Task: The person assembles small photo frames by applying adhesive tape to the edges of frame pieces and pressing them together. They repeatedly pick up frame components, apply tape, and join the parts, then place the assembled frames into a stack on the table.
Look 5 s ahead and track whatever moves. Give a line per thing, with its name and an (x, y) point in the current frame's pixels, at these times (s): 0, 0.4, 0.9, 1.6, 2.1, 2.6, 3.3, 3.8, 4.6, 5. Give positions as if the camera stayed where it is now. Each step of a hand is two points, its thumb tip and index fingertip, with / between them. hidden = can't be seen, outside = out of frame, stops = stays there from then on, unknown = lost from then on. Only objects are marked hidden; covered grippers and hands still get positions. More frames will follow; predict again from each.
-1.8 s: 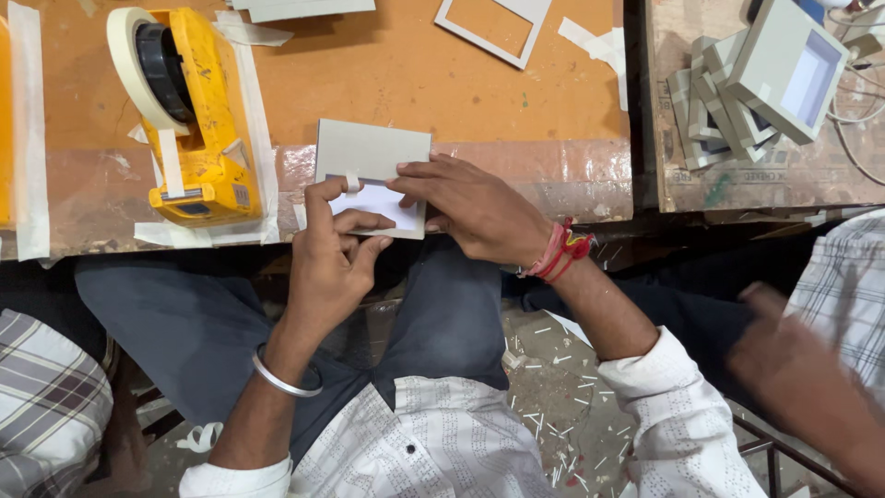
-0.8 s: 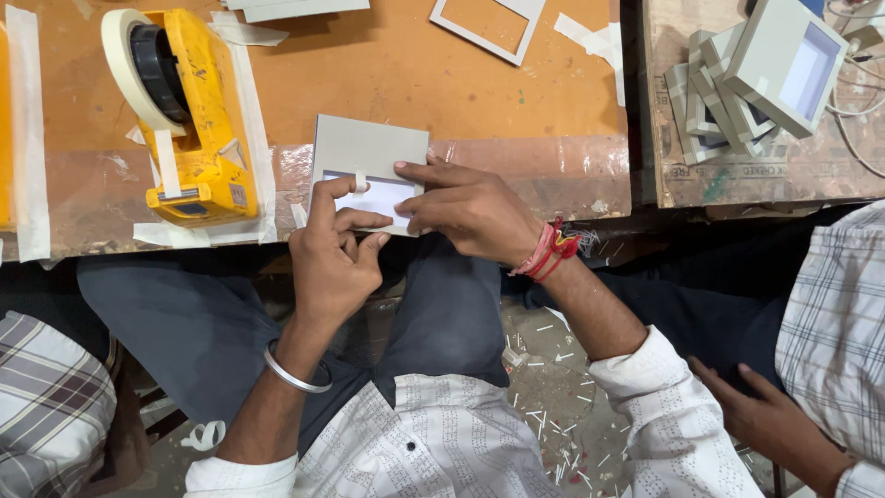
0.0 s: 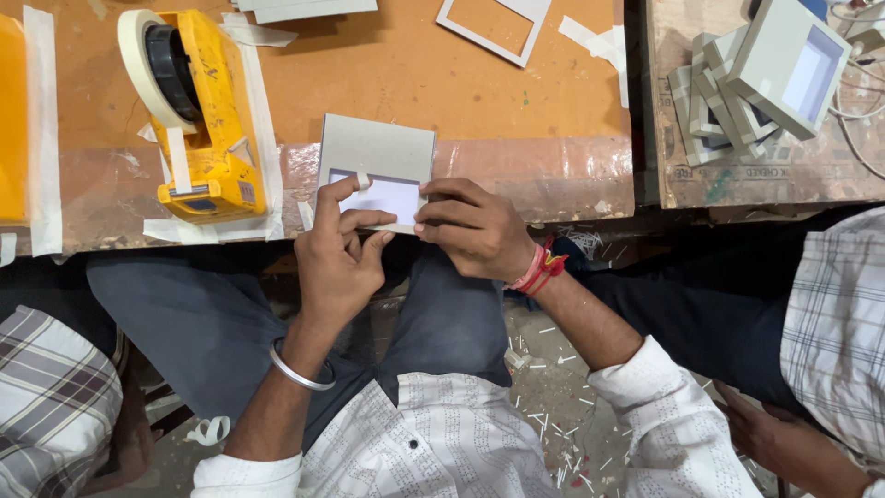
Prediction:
assembled grey cardboard window frame: (375, 174) (375, 174) (374, 175) (381, 164) (378, 218) (391, 137) (392, 151) (379, 158) stops
small piece of masking tape: (362, 180) (404, 239) (408, 233) hidden hidden hidden hidden hidden hidden hidden
left hand: (388, 231)/(361, 186) (402, 247)/(406, 253) (403, 239)/(409, 244) (403, 230)/(378, 257) (394, 257)/(414, 256) (360, 218)/(373, 195) (367, 219)/(362, 187) (372, 220)/(370, 203) (362, 222)/(354, 208) (167, 174)/(171, 169)
right hand: (437, 232)/(425, 230) (437, 232)/(424, 229) (438, 237)/(423, 230) (421, 232)/(417, 223) (441, 280)/(433, 267) (409, 245)/(399, 217) (401, 221)/(386, 184) (402, 220)/(384, 197) (403, 219)/(400, 212) (401, 216)/(401, 212)

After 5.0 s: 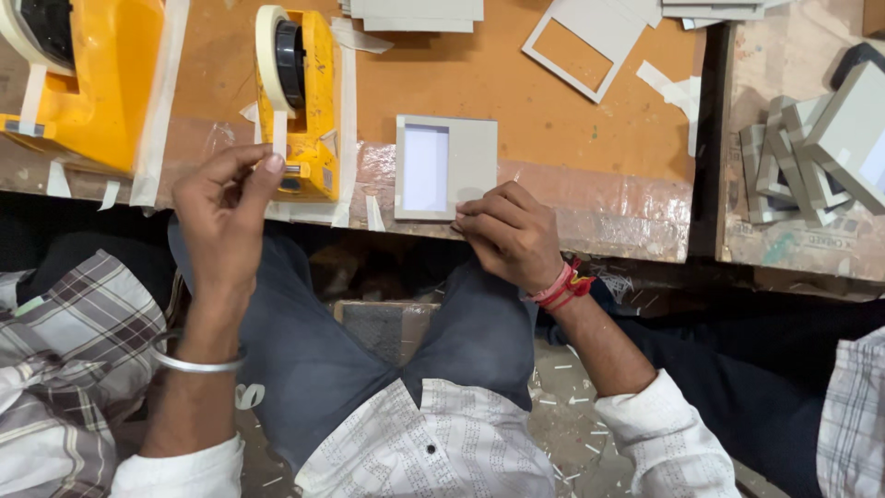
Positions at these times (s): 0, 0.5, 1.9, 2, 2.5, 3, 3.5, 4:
assembled grey cardboard window frame: (447, 167) (440, 162) (448, 178) (448, 178) (445, 180) (447, 179) (456, 194) (446, 225)
small piece of masking tape: hidden hidden (407, 229) (413, 229) (413, 234) (424, 249) (439, 262) (465, 322)
left hand: (267, 151)/(270, 147) (252, 202)/(212, 186) (445, 235)/(415, 228) (448, 235)/(419, 230) (449, 233)/(421, 236) (455, 237)/(416, 245) (443, 243)/(430, 244) (446, 285)/(452, 292)
right hand: (460, 224)/(463, 220) (458, 226)/(460, 223) (470, 240)/(466, 226) (469, 240)/(467, 226) (475, 243)/(475, 232) (477, 246)/(476, 236) (475, 259)/(465, 252) (479, 283)/(488, 279)

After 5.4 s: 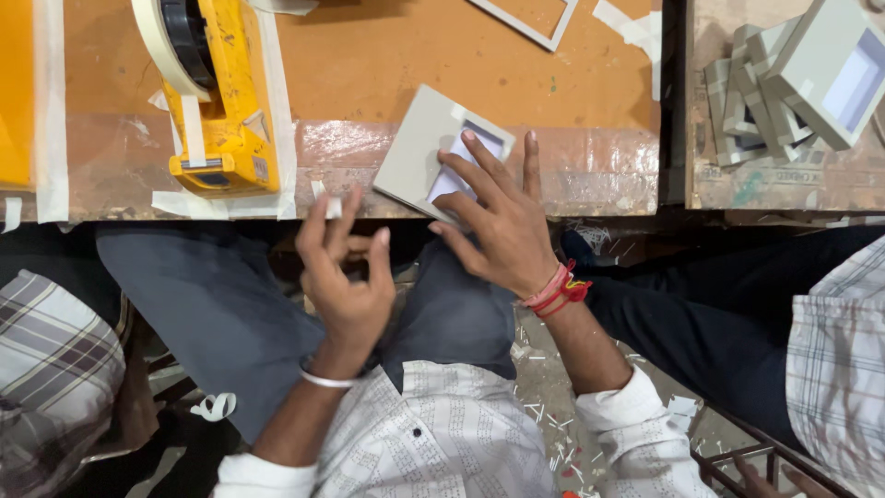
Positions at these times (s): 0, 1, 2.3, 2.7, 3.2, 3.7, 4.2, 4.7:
assembled grey cardboard window frame: (441, 155) (429, 156) (437, 161) (439, 181) (456, 185) outside outside outside
small piece of masking tape: (458, 113) (419, 108) (427, 116) (426, 131) (446, 134) hidden hidden hidden
small piece of masking tape: (333, 208) (378, 178) hidden hidden hidden hidden hidden hidden
left hand: (387, 237)/(332, 196) (405, 215)/(363, 158) (410, 217)/(406, 247) (417, 237)/(406, 236) (400, 214)/(404, 211) (363, 238)/(365, 235) (371, 267)/(369, 266) (370, 277)/(370, 273)
right hand: (437, 227)/(445, 210) (461, 215)/(450, 200) (457, 218)/(449, 214) (463, 236)/(458, 230) (484, 248)/(480, 240) outside (652, 93)/(663, 67) outside

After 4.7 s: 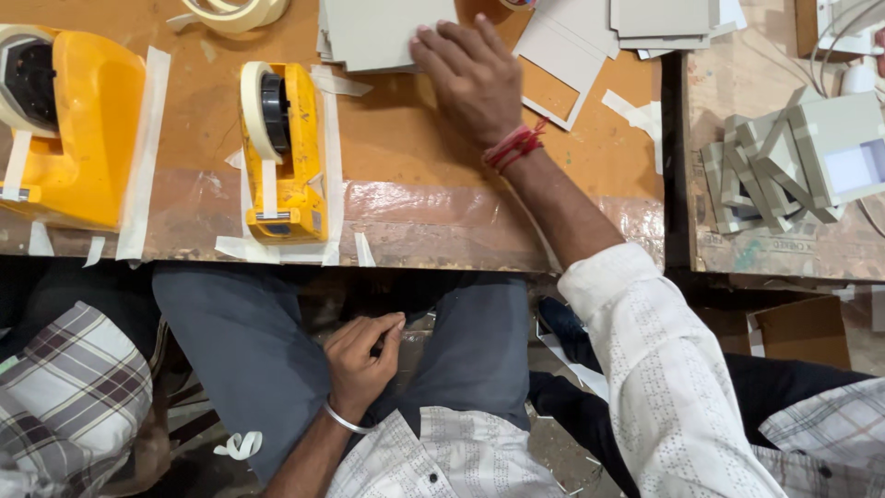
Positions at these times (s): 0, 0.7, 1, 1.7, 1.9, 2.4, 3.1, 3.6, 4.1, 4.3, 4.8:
grey and white foldable card with window: (387, 30) (421, 193) (482, 209) (447, 256) (440, 238) (461, 272) (461, 178) (483, 168) (489, 168) (488, 163) (479, 162)
left hand: (398, 321)/(399, 317) (381, 281)/(368, 254) (399, 260)/(388, 245) (397, 239)/(391, 211) (403, 240)/(383, 197) (424, 232)/(412, 193) (434, 236)/(424, 204) (455, 248)/(444, 230) (451, 242)/(452, 237) (452, 241)/(451, 235) (288, 225)/(274, 226)
right hand: (427, 53)/(416, 42) (450, 336)/(447, 305) (574, 251)/(535, 208) (475, 230)/(479, 194) (472, 227)/(495, 181) (482, 245)/(480, 211) (457, 180)/(437, 187) (454, 217)/(441, 202) (440, 233)/(439, 204) (456, 233)/(441, 196) (447, 249)/(447, 199)

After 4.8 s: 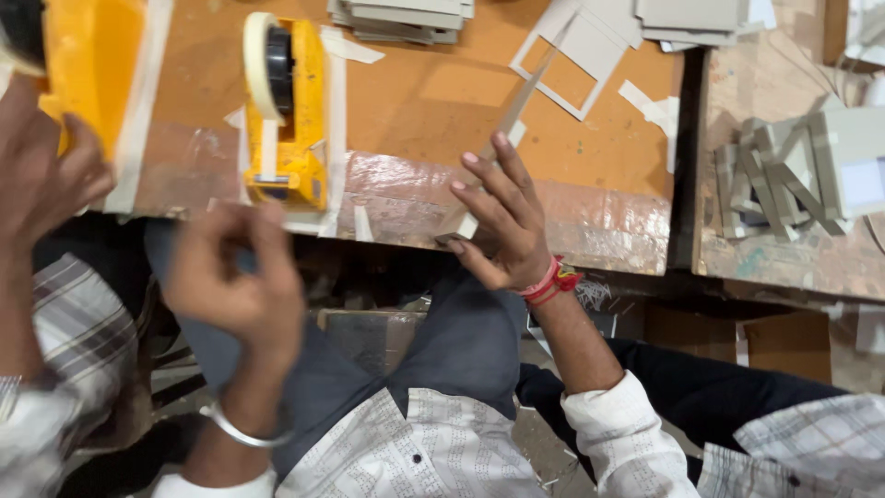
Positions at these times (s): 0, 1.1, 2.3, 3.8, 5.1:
grey and white foldable card with window: (495, 149) (496, 154) (511, 163) (509, 182) (465, 152)
small piece of masking tape: hidden (151, 104) (418, 197) (382, 231) (388, 203)
left hand: (293, 200)/(278, 200) (269, 176)/(168, 110) (470, 240)/(427, 202) (425, 251)/(394, 229) (441, 258)/(395, 191)
right hand: (454, 238)/(459, 185) (457, 239)/(464, 185) (462, 246)/(459, 195) (459, 327)/(552, 262) (437, 251)/(456, 222)

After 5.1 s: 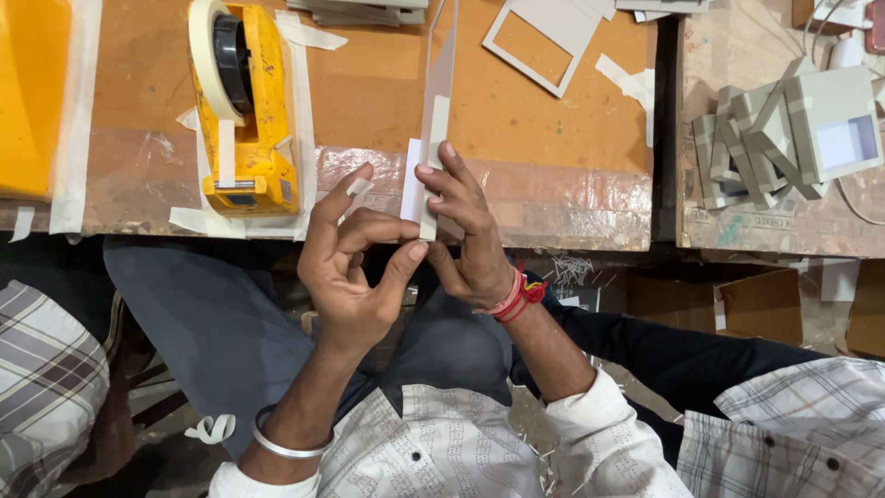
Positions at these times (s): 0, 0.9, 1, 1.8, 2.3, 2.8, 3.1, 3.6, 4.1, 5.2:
grey and white foldable card with window: (436, 125) (432, 128) (431, 129) (431, 134) (430, 134) (428, 132) (434, 131) (435, 130) (392, 136) (436, 167)
small piece of masking tape: (357, 187) (334, 187) (335, 189) (418, 242) (421, 240) hidden hidden hidden hidden hidden
left hand: (420, 241)/(363, 172) (421, 234)/(346, 174) (416, 242)/(344, 183) (417, 246)/(426, 252) (419, 244)/(429, 254) (421, 230)/(387, 260) (426, 239)/(377, 216) (439, 225)/(403, 229) (378, 250)/(394, 216) (454, 243)/(456, 191)
right hand: (415, 234)/(433, 201) (410, 240)/(428, 213) (410, 238)/(429, 213) (411, 237)/(428, 214) (411, 237)/(425, 214) (407, 234)/(425, 209) (412, 236)/(431, 209) (418, 235)/(443, 186) (495, 218)/(548, 146) (470, 165)/(461, 148)

